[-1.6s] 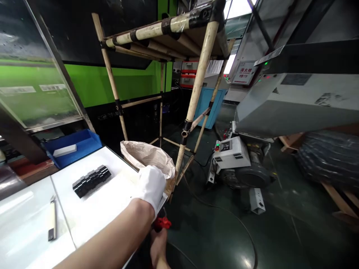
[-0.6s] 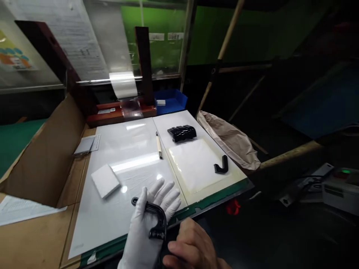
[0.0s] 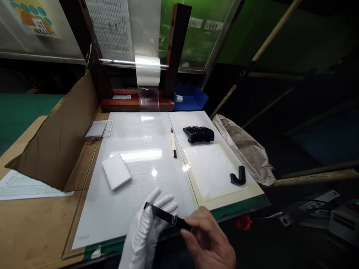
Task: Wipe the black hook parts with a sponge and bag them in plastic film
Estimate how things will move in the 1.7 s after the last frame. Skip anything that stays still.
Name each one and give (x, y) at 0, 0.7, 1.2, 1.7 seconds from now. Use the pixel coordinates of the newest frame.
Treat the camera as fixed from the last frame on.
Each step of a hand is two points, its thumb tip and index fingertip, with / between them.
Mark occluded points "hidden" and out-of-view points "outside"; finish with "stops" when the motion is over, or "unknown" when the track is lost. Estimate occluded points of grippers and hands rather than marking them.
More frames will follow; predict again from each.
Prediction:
black plastic hook part: (167, 217) (132, 182) (143, 178) (156, 177)
clear plastic film: (149, 101) (149, 112) (152, 121) (157, 137)
left hand: (146, 199)/(159, 192) (123, 157)/(118, 174) (142, 144)/(132, 160) unknown
right hand: (181, 231)/(181, 223) (145, 135)/(145, 132) unknown

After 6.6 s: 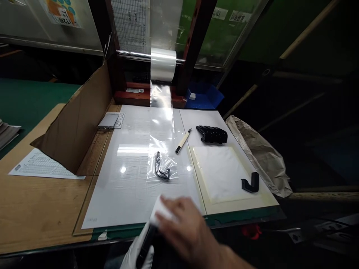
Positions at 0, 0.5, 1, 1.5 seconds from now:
white sponge: (162, 211) (166, 203) (142, 233) (152, 229)
right hand: (159, 239)/(152, 226) (164, 232)/(157, 222) (155, 234)/(145, 224) (165, 228)/(151, 220)

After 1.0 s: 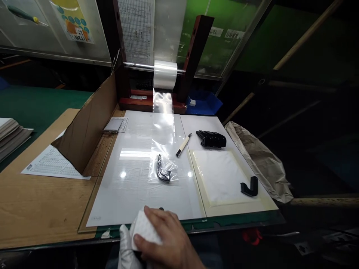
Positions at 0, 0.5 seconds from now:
white sponge: (144, 229) (153, 226)
right hand: (156, 231)/(146, 221) (165, 226)/(152, 218)

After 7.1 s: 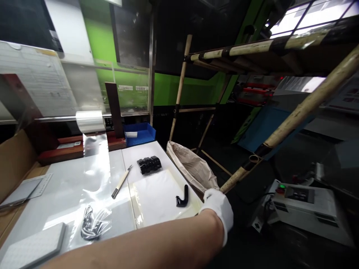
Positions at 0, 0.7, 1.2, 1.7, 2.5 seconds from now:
black plastic hook part: hidden hidden (84, 208) (89, 201) (89, 201)
clear plastic film: (94, 183) (94, 183) (91, 182) (99, 182) (92, 202)

